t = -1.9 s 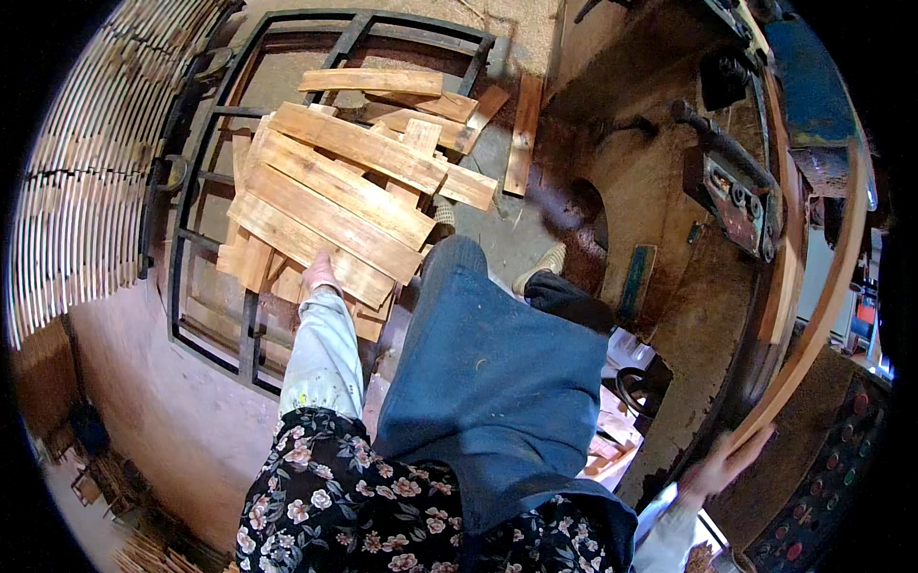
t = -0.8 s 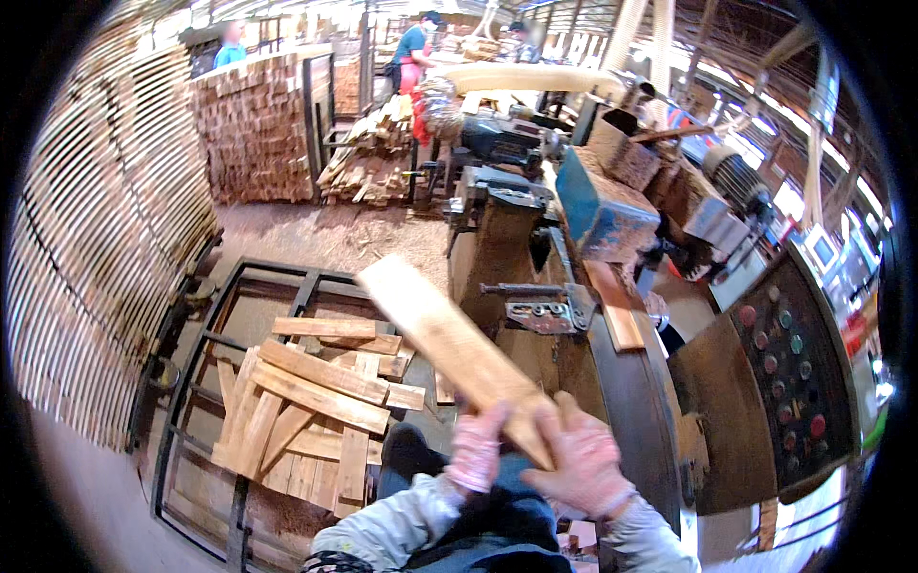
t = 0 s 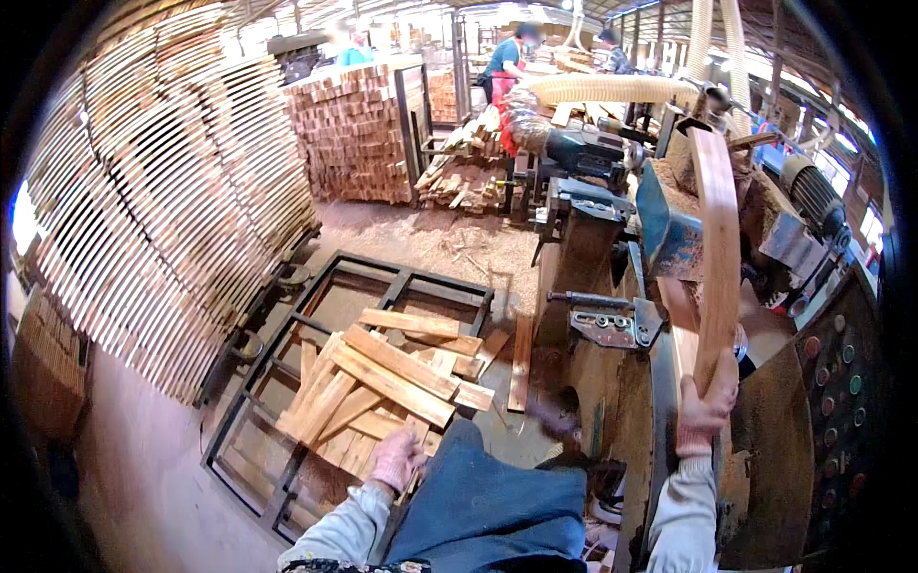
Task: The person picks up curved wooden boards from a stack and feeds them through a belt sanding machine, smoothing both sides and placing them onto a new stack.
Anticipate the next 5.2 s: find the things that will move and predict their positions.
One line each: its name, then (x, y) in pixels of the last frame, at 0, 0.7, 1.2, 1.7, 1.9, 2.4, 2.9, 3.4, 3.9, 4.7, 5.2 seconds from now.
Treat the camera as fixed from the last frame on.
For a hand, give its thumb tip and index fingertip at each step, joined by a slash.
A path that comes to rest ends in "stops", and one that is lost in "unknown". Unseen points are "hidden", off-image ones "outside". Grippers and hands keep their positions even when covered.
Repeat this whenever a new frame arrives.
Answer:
curved wooden board: (719, 258) (695, 417) (660, 322) hidden hidden hidden hidden hidden hidden hidden hidden
curved wooden board: (681, 327) (658, 278) hidden hidden hidden hidden hidden hidden hidden hidden hidden
curved wooden board: (390, 384) (382, 402) (400, 372) (663, 400) (670, 409) (643, 285) (660, 282) hidden hidden hidden hidden
curved wooden board: (400, 361) (400, 361) (400, 361) (400, 361) (400, 361) (399, 368) (398, 375) (384, 359) (557, 327) (713, 292) (681, 403)
pale wooden board: (416, 417) (416, 417) (416, 417) (416, 417) (416, 417) (416, 417) (416, 417) (416, 417) (416, 417) (424, 407) (367, 384)
left hand: (414, 434)/(410, 438) (391, 418)/(383, 427) (400, 386)/(403, 390) (547, 405)/(555, 398) (439, 404)/(430, 375) (386, 392)/(397, 360) (380, 409)/(367, 391) (378, 407)/(364, 389) (569, 367)/(589, 369) (427, 469)/(395, 442) (353, 442)/(327, 411)
right hand: (693, 383)/(727, 353) (676, 538)/(697, 514) (651, 389)/(653, 358) (646, 540)/(687, 492) (671, 530)/(681, 499) (689, 348)/(687, 328) (709, 413)/(716, 394) (686, 422)/(690, 398) (570, 488)/(617, 435) (708, 403)/(738, 379) (666, 554)/(697, 536)

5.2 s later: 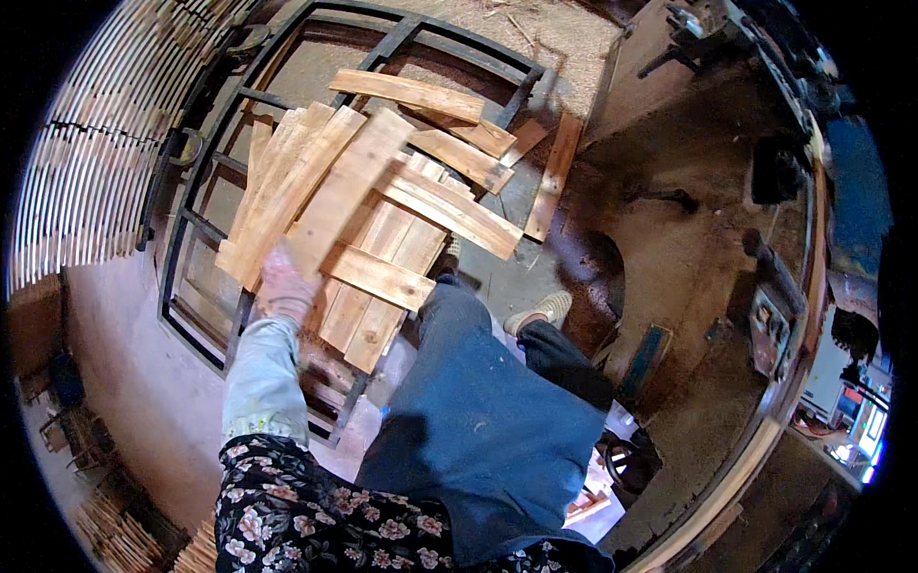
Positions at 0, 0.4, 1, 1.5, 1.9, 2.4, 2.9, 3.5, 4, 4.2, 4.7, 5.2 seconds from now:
curved wooden board: (746, 466) (809, 327) (848, 360) hidden hidden hidden hidden hidden hidden hidden hidden hidden
pale wooden board: (344, 189) (313, 169) (505, 202) (709, 505) (809, 473) (710, 503) (782, 371) hidden hidden hidden hidden hidden
curved wooden board: (294, 191) (329, 183) (470, 167) (702, 472) (782, 392) hidden hidden hidden hidden hidden hidden hidden
knotty wooden board: (366, 274) (366, 274) (366, 274) (366, 274) (343, 259) (416, 197) (472, 173) (757, 550) (817, 510) hidden (693, 527) (801, 398)
curved wooden board: (438, 203) (438, 203) (438, 203) (438, 203) (438, 203) (438, 203) (511, 184) (757, 473) (755, 468) (783, 400) (822, 352) hidden
left hand: (320, 276)/(283, 234) (298, 235)/(262, 203) (524, 316)/(544, 287) (441, 274)/(428, 212) (353, 297)/(362, 250) (417, 215)/(435, 174) (430, 223)/(418, 156) (762, 499)/(778, 425) (464, 370)/(448, 330) (489, 375)/(481, 330) (496, 404)/(494, 365) (405, 323)/(388, 281)
right hand: outside/(657, 571) (770, 443)/(785, 427) (531, 464)/(621, 383) (607, 572)/outside (755, 486)/(783, 489) outside/(645, 571) (740, 469)/(762, 449) outside/(689, 550) (702, 523)/(744, 536) (780, 424)/(810, 440) outside (749, 445)/(770, 426)

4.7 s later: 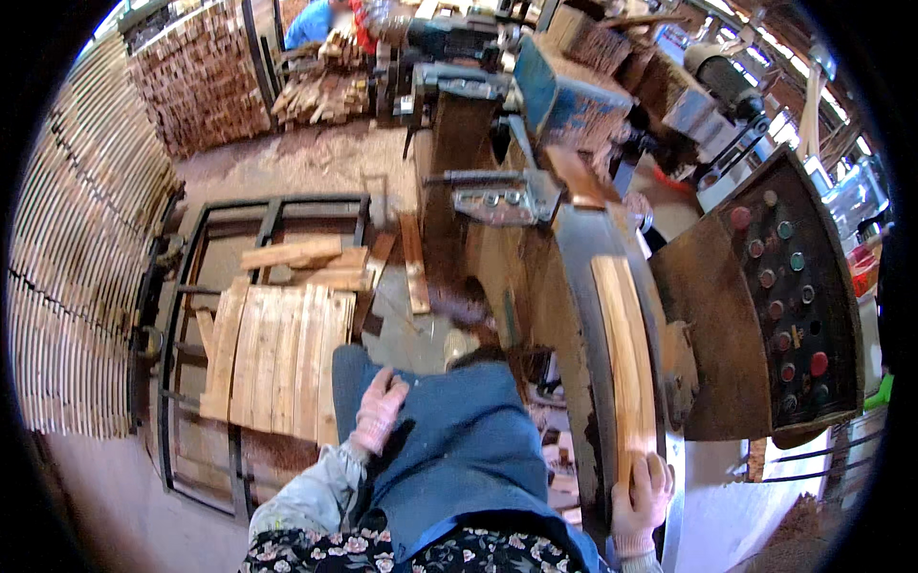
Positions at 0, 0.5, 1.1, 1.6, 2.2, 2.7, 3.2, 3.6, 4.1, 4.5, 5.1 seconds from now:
knotty wooden board: (627, 358) (569, 204) hidden hidden hidden hidden hidden hidden hidden hidden hidden
rough wooden board: (291, 252) (291, 252) (296, 256) (310, 267) (348, 284) (348, 245) (293, 278) (331, 251) (408, 213) (546, 222) (659, 223)
knotty wooden board: (337, 259) (337, 259) (337, 259) (337, 259) (343, 251) (349, 243) (298, 303) (363, 311) (435, 300) (546, 244) (614, 279)
reddish wooden board: (415, 262) (415, 262) (415, 262) (411, 251) (391, 277) (386, 267) (378, 250) (531, 232) (596, 229) (608, 208) hidden
left hand: (405, 386)/(396, 368) (326, 364)/(309, 348) (297, 276)/(289, 246) (308, 268)/(312, 242) (327, 276)/(337, 263) (318, 227)/(324, 207) (280, 284)/(280, 263) (337, 276)/(340, 257) (424, 276)/(458, 268) (570, 297)/(600, 285) (347, 387)/(333, 354)
right hand: (625, 484)/(641, 459) (609, 276)/(605, 249) (416, 320)/(429, 312) (408, 295)/(432, 278) (423, 315)/(422, 294) (434, 330)/(445, 311) (395, 284)/(400, 277) (573, 395)/(604, 336) (591, 298)/(605, 270) (590, 389)/(621, 309) (617, 368)/(675, 348)

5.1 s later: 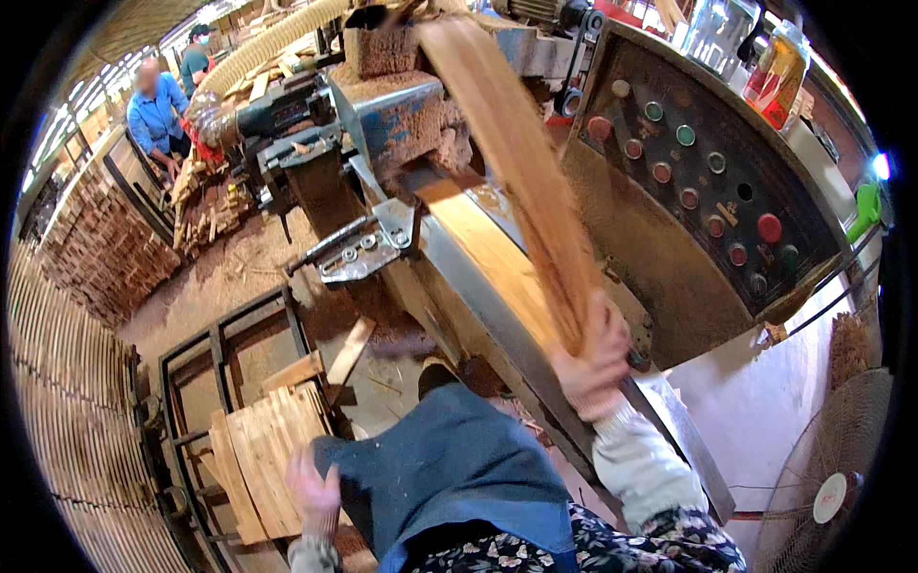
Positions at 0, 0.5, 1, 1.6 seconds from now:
rough wooden board: (524, 179) (466, 181) (487, 149) hidden
knotty wooden board: (495, 265) (431, 185) hidden hidden
left hand: (334, 471)/(308, 449) (339, 481)/(309, 467) (338, 485)/(309, 470) (330, 467)/(309, 450)
right hand: (553, 340)/(599, 293) (439, 317)/(454, 289) (457, 182)/(454, 185) (385, 343)/(394, 321)

